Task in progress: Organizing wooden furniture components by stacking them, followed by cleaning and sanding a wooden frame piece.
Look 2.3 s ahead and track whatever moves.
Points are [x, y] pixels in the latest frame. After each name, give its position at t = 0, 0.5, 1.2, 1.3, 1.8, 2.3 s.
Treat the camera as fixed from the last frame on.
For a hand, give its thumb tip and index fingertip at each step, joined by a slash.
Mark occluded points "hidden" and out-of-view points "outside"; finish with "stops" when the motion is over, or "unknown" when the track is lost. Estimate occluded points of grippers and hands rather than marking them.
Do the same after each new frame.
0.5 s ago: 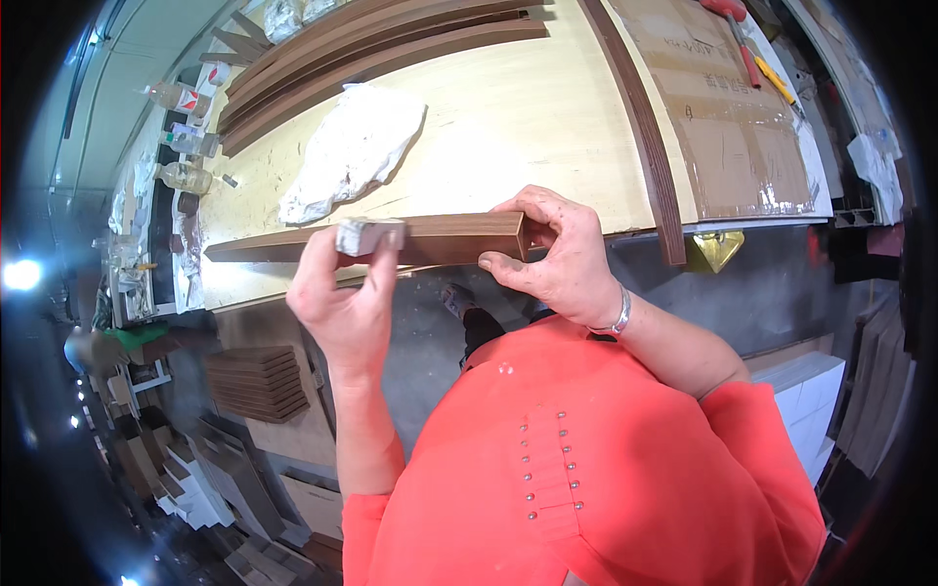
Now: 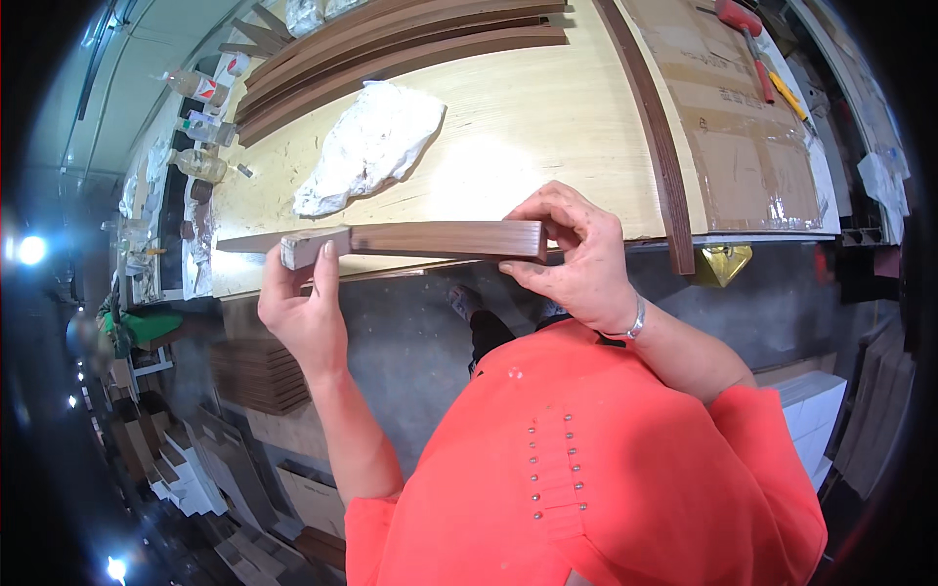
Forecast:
long brown wooden frame piece: [403, 239] [286, 241] [410, 243] [392, 241] [386, 238] [374, 236]
small gray sanding block: [314, 246] [531, 210] [382, 247] [418, 245] [344, 229] [232, 232]
left hand: [331, 245]/[310, 234] [515, 235]/[516, 187] [401, 248]/[379, 243] [428, 247]/[403, 243] [354, 230]/[338, 229] [235, 232]/[230, 238]
right hand: [505, 265]/[508, 224] [485, 266]/[493, 217] [538, 263]/[544, 235] [550, 269]/[556, 242] [576, 265]/[580, 242] [612, 275]/[623, 246]

